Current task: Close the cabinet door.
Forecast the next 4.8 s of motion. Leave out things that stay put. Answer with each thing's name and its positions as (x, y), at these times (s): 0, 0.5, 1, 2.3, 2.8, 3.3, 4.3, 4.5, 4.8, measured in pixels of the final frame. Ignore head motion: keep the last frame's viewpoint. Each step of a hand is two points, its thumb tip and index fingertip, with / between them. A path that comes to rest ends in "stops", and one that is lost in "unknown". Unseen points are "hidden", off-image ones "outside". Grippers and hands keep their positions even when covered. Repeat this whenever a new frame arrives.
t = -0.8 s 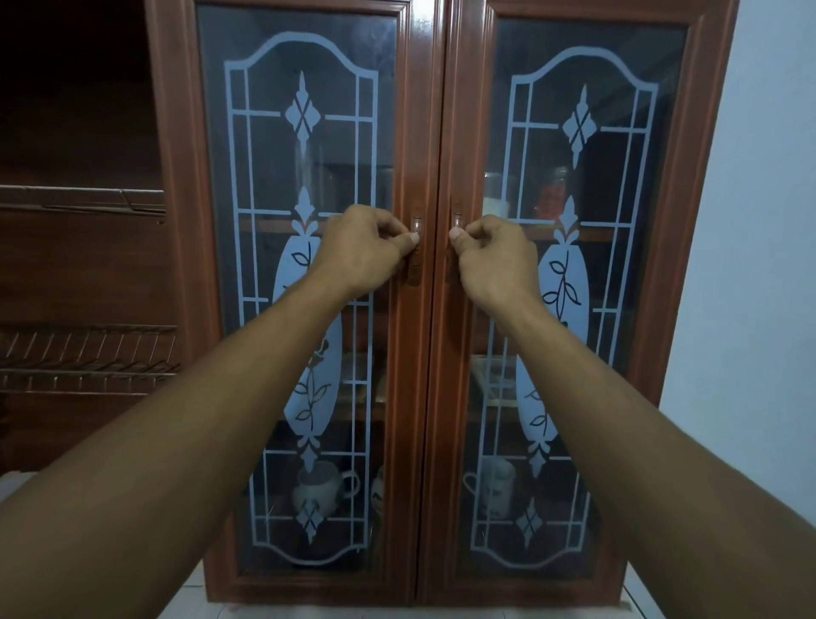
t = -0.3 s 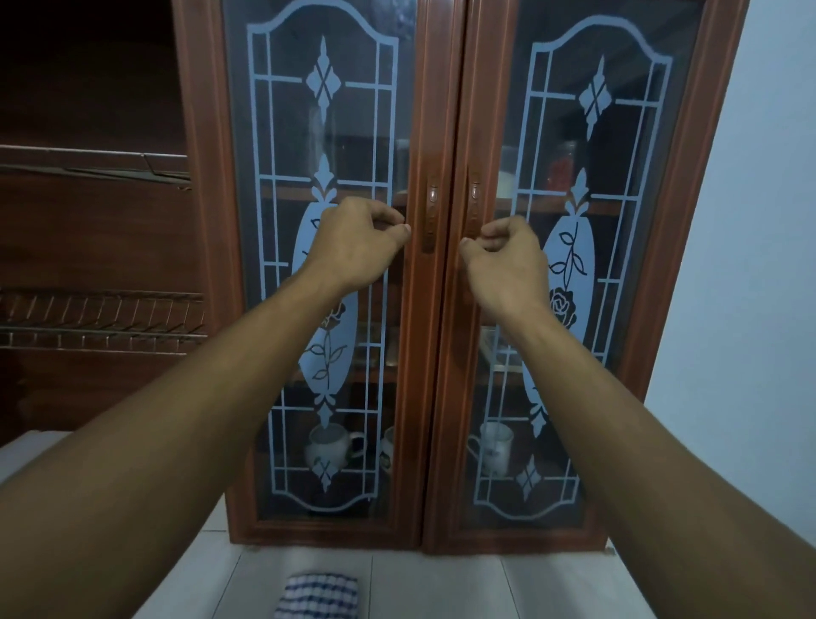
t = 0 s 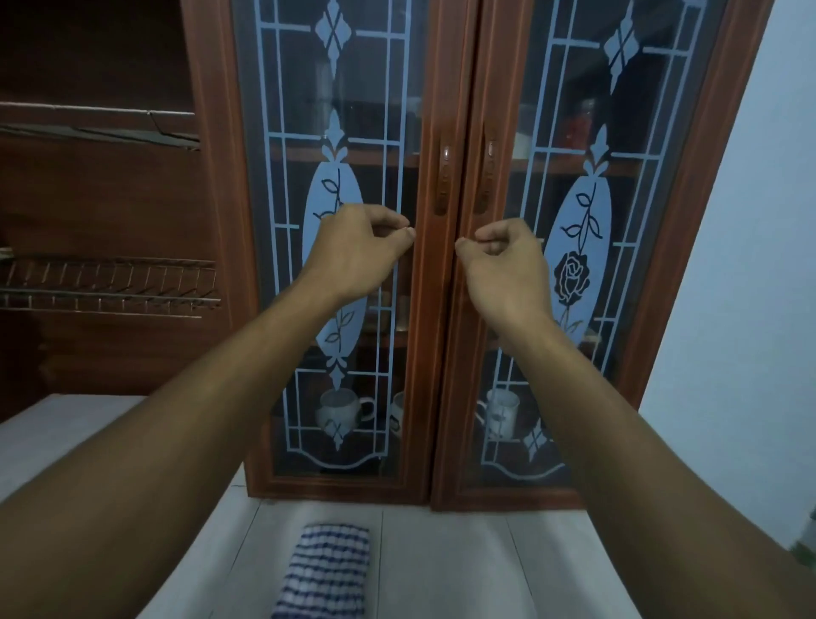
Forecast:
blue and white checked cloth: (325, 577) (325, 577) (325, 577) (297, 591) (178, 570) outside outside outside outside
left hand: (410, 223)/(408, 217) (383, 362)/(387, 359) (296, 536)/(298, 528) (310, 594)/(328, 539) (238, 576)/(255, 523) (118, 574)/(149, 516) outside outside/(6, 529) outside/(10, 525)
right hand: (463, 231)/(475, 227) (440, 375)/(444, 373) (377, 562)/(377, 554) (347, 581)/(336, 554) (279, 561)/(273, 531) (157, 564)/(175, 519) outside/(11, 546) outside/(27, 541) outside/(49, 532)

